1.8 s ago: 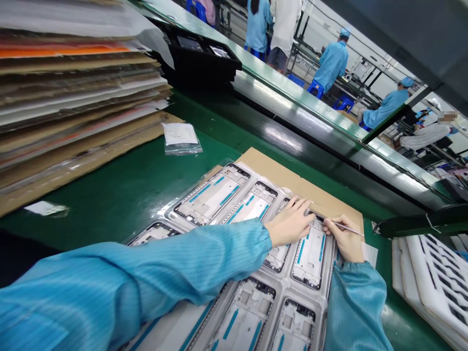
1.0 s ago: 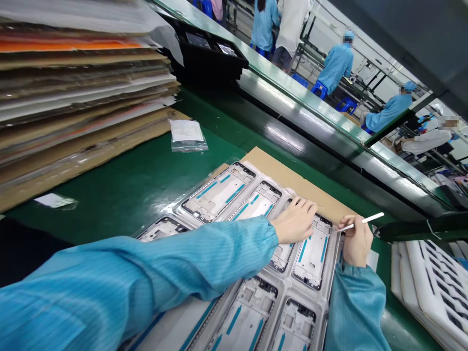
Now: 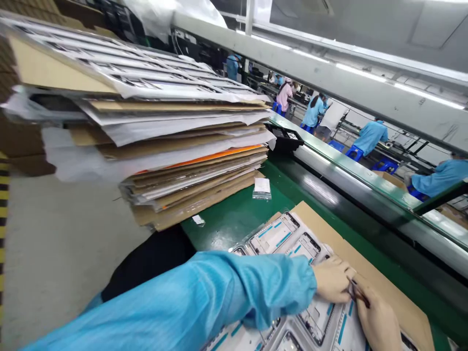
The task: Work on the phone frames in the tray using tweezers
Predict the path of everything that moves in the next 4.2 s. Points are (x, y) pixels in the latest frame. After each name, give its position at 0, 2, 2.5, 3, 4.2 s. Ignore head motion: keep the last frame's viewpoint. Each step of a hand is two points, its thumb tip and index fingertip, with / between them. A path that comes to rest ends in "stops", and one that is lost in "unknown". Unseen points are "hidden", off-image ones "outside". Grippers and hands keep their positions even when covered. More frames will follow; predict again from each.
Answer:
metal tweezers: (359, 292) (388, 284) (389, 290) (391, 300) (386, 299)
right hand: (358, 295)/(354, 290) (382, 285)/(373, 281) (387, 285)/(383, 285) (377, 293)/(382, 297) (370, 292)/(379, 299)

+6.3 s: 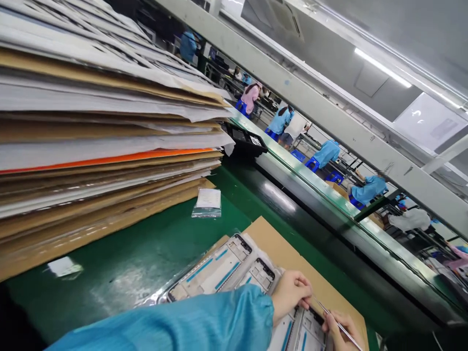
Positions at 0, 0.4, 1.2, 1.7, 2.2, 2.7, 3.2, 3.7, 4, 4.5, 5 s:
metal tweezers: hidden (341, 327) (339, 324) (361, 324) (353, 323) (351, 320) (370, 332) outside outside outside outside
left hand: (311, 290)/(310, 288) (311, 290)/(309, 286) (315, 297)/(304, 286) (315, 337)/(315, 312) outside/(323, 345) outside/(325, 345) outside outside outside/(335, 344) outside outside

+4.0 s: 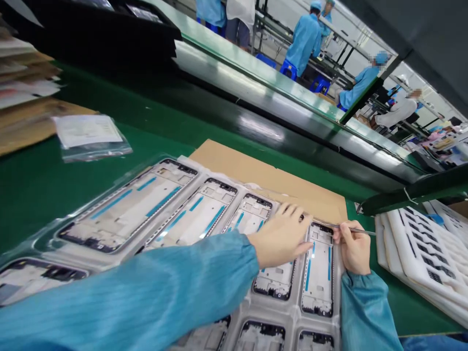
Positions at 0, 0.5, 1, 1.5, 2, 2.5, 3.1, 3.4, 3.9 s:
metal tweezers: (352, 230) (354, 237) (354, 240) (353, 240) (352, 242) (355, 242) (356, 239) (355, 239) (356, 246)
left hand: (309, 244)/(307, 222) (313, 250)/(311, 229) (314, 251)/(312, 229) (313, 250)/(311, 230) (311, 247)/(312, 231) (311, 247)/(313, 232) (311, 248)/(315, 230) (314, 253)/(317, 228) (317, 255)/(318, 229)
right hand: (341, 227)/(341, 230) (339, 234)/(342, 238) (337, 238)/(341, 240) (336, 239)/(340, 241) (335, 240)/(338, 240) (340, 238)/(344, 242) (348, 235)/(349, 239) (348, 235)/(348, 238) (340, 239)/(344, 247)

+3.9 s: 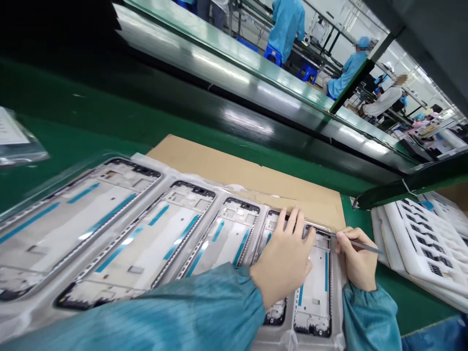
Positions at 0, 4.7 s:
tray of phone frames: (201, 323) (244, 262)
left hand: (313, 258)/(313, 228) outside
right hand: (338, 237)/(342, 245) (370, 302)/(364, 277)

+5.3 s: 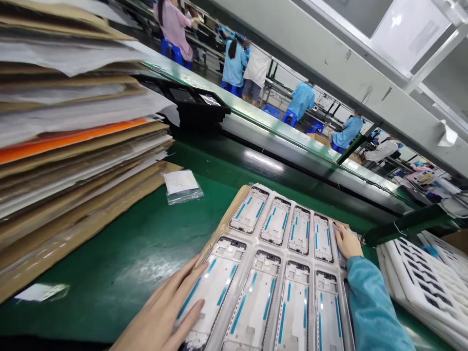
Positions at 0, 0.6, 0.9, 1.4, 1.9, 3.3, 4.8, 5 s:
metal tweezers: (336, 226) (338, 227) (330, 220) (319, 220) (300, 209) (273, 206) (272, 266) (253, 286)
left hand: (200, 300)/(209, 265) (200, 300)/(207, 265) (200, 300)/(205, 266) (200, 300)/(208, 264) (196, 301)/(202, 266) (194, 211)/(203, 200) (161, 251)/(172, 242) (152, 261)/(169, 249)
right hand: (336, 231)/(336, 226) (338, 230)/(337, 225) (328, 222)/(327, 216) (318, 222)/(317, 216) (302, 212)/(302, 208) (273, 203)/(274, 200) (259, 265)/(253, 257) (240, 288)/(231, 288)

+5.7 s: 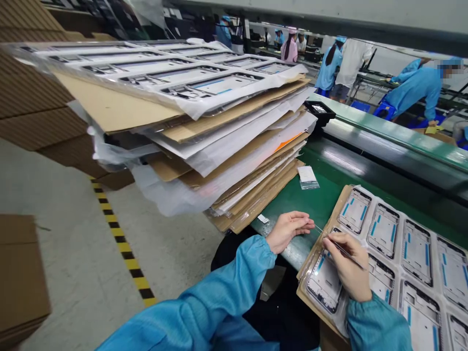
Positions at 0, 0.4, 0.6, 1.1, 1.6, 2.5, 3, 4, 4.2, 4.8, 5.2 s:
metal tweezers: (341, 249) (343, 252) (340, 253) (338, 256) (338, 253) (336, 252) (340, 257) (372, 256) (372, 256) (367, 259) (365, 260)
small clear film strip: (312, 225) (313, 226) (310, 230) (310, 235) (312, 235) (312, 237) (312, 237) hidden hidden hidden hidden
left hand: (310, 221)/(309, 218) (309, 222)/(306, 217) (306, 224)/(303, 218) (305, 227)/(302, 221) (307, 227)/(303, 222) (310, 227)/(308, 224) (306, 222)/(307, 221) (333, 246)/(340, 232) stops
right hand: (327, 244)/(328, 240) (327, 245)/(328, 242) (323, 248)/(323, 245) (322, 248)/(322, 247) (322, 245)/(323, 245) (322, 245)/(321, 248) (330, 248)/(329, 250) (356, 247)/(356, 251) (356, 247)/(356, 251) (356, 251)/(355, 254) (357, 252)/(356, 257)

